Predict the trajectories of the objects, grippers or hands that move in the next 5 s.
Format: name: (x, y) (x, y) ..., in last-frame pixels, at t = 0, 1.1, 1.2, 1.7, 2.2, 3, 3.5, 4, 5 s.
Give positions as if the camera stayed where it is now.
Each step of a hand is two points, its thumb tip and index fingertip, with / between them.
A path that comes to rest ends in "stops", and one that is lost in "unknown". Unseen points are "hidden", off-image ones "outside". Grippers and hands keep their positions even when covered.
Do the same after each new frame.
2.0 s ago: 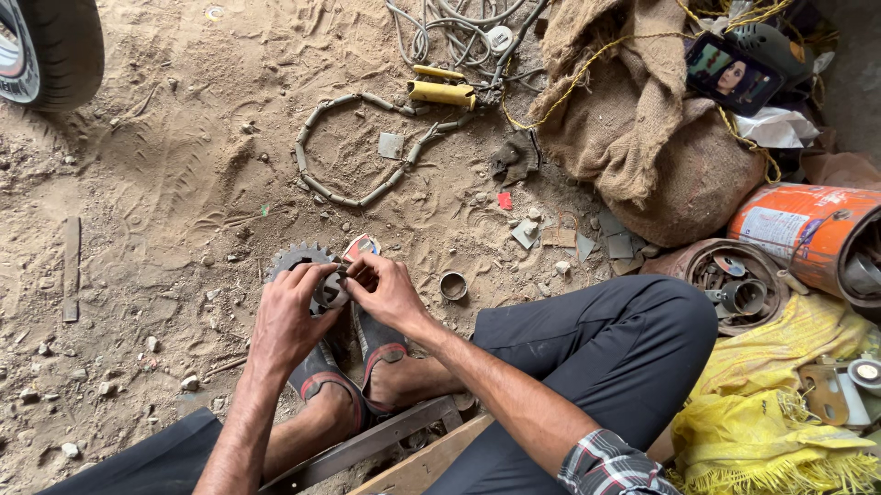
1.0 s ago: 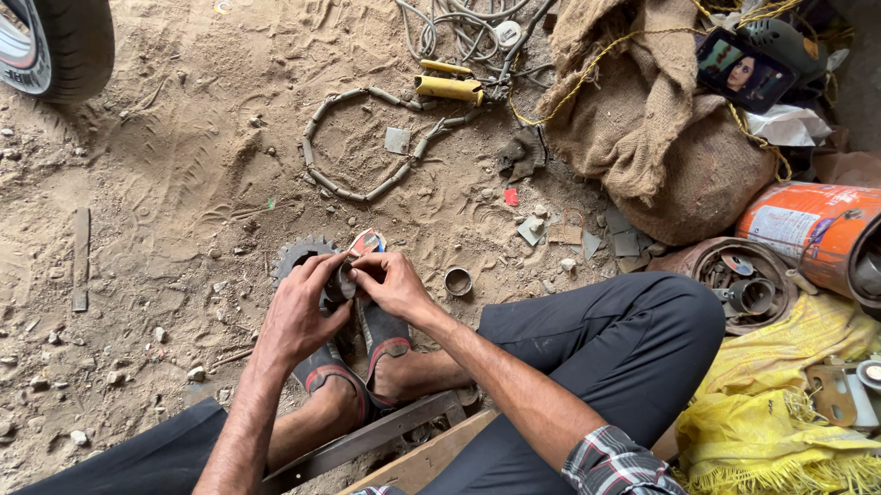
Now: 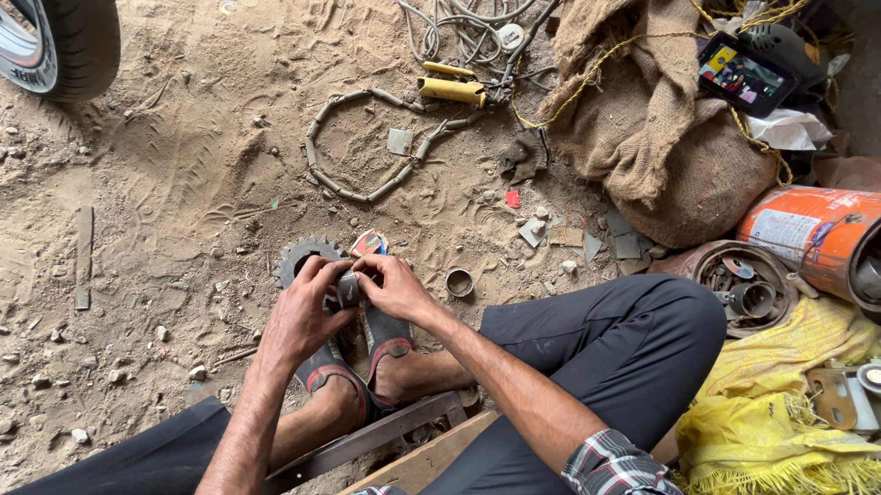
short steel pipe ring: (348, 287) (354, 290) (354, 289) (355, 289) (355, 285) (359, 287) (359, 286) (360, 289) (310, 255)
right hand: (357, 276)/(354, 271) (352, 286)/(353, 277) (352, 286)/(353, 277) (351, 286)/(351, 275) (362, 278)/(358, 271) (356, 284)/(357, 273) (354, 286)/(354, 273) (363, 285)/(368, 279) (473, 364)/(466, 334)

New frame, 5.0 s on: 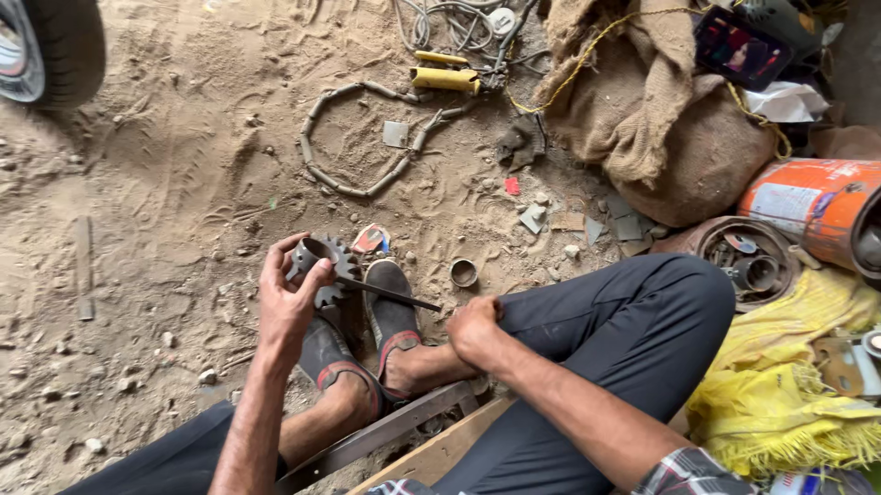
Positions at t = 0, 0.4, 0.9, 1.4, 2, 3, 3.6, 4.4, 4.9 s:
short steel pipe ring: (311, 257) (314, 256) (313, 257) (320, 261) (341, 292) (315, 291) (297, 296) (344, 305) (346, 301)
left hand: (329, 263)/(309, 237) (330, 259)/(311, 239) (332, 259)/(311, 240) (337, 264)/(317, 246) (357, 306)/(345, 285) (334, 288)/(326, 283) (257, 286)/(313, 297) (337, 296)/(352, 310) (328, 295)/(347, 287)
right hand: (477, 360)/(468, 331) (473, 280)/(474, 250) (659, 84)/(760, 51) (655, 89)/(754, 41) (427, 240)/(423, 189) (663, 104)/(733, 48) (431, 273)/(414, 213) (360, 330)/(354, 313) (360, 324)/(360, 316)

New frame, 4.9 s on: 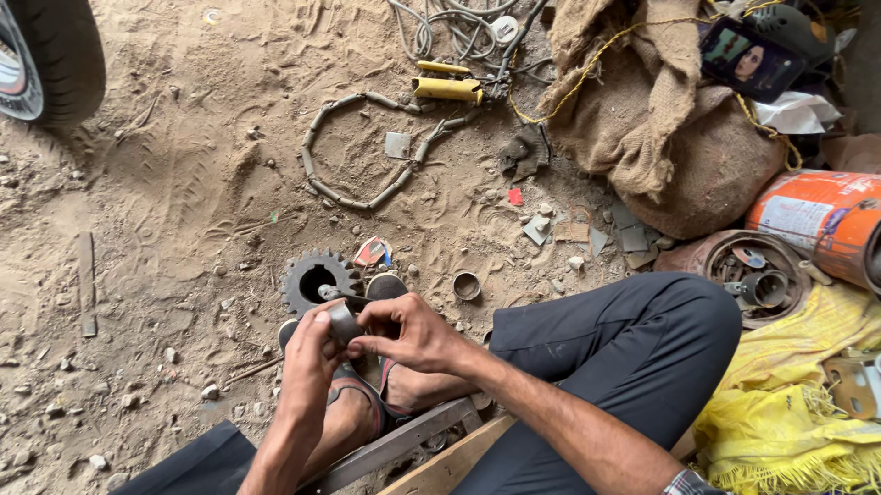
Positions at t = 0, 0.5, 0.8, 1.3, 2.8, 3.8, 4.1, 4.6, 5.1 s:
short steel pipe ring: (341, 323) (343, 324) (337, 327) (335, 326) (363, 334) (340, 319) (345, 312) (320, 341) (266, 314)
small hammer with dark handle: (358, 300) (358, 300) (358, 300) (358, 300) (358, 300) (358, 300) (358, 300) (349, 310) (344, 316)
left hand: (323, 317)/(344, 306) (337, 327)/(343, 315) (337, 325)/(342, 324) (333, 325)/(344, 321) (353, 331)/(359, 333) (330, 323)/(335, 327) (338, 328)/(322, 305) (312, 346)/(306, 325) (278, 331)/(255, 330)
right hand: (356, 349)/(356, 340) (355, 349)/(355, 337) (356, 345)/(353, 336) (357, 336)/(355, 336) (370, 323)/(372, 317) (358, 319)/(361, 315) (357, 336)/(360, 312) (355, 339)/(341, 298) (369, 323)/(368, 305)

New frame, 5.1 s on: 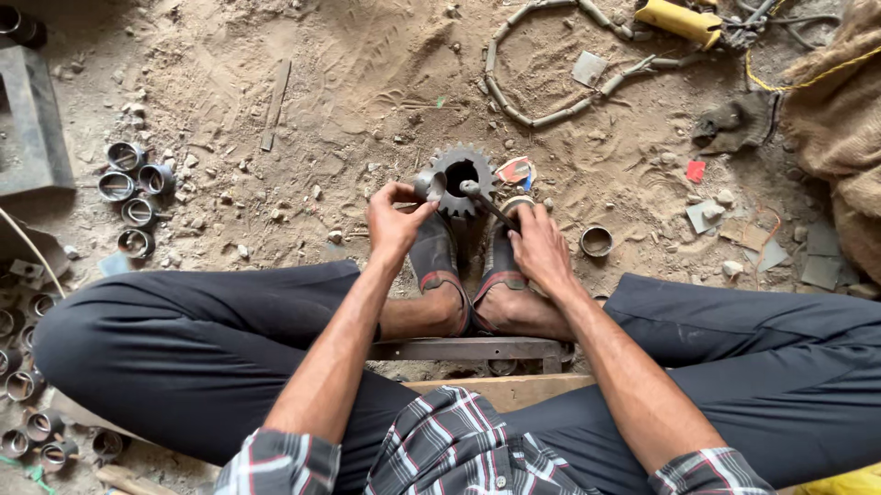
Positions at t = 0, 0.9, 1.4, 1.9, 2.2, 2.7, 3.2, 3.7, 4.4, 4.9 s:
short steel pipe ring: (428, 186) (434, 179) (452, 190) (456, 166) (472, 168) (496, 200) (503, 226) (507, 236) (463, 206) (442, 207)
small hammer with dark handle: (497, 210) (495, 177) (549, 179) (541, 192) (529, 203) (537, 215) (513, 189) (501, 185) (501, 218) (479, 214)
left hand: (432, 204)/(414, 196) (428, 191)/(427, 166) (474, 201)/(457, 179) (458, 168)/(460, 161) (469, 183)/(480, 157) (479, 217)/(505, 184) (486, 249)/(518, 207) (492, 269)/(524, 218) (477, 227)/(467, 187) (454, 226)/(433, 195)
right hand: (508, 232)/(513, 216) (504, 203)/(502, 180) (537, 212)/(533, 185) (531, 223)/(529, 204) (521, 236)/(522, 221) (516, 232)/(526, 227) (519, 239)/(525, 228) (513, 247)/(514, 218) (511, 234)/(513, 234) (490, 227)/(495, 228)

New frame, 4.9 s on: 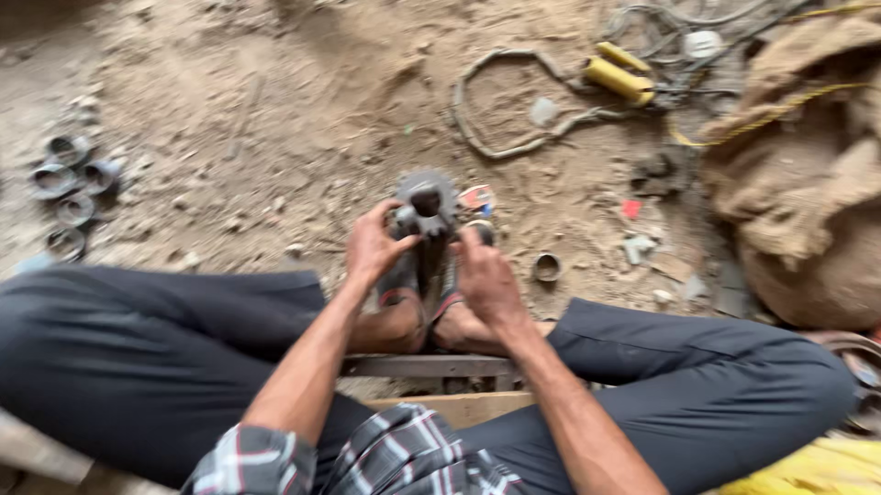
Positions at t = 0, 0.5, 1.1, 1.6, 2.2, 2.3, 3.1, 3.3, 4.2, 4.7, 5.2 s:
small hammer with dark handle: (449, 228) (448, 229) (442, 232) stops

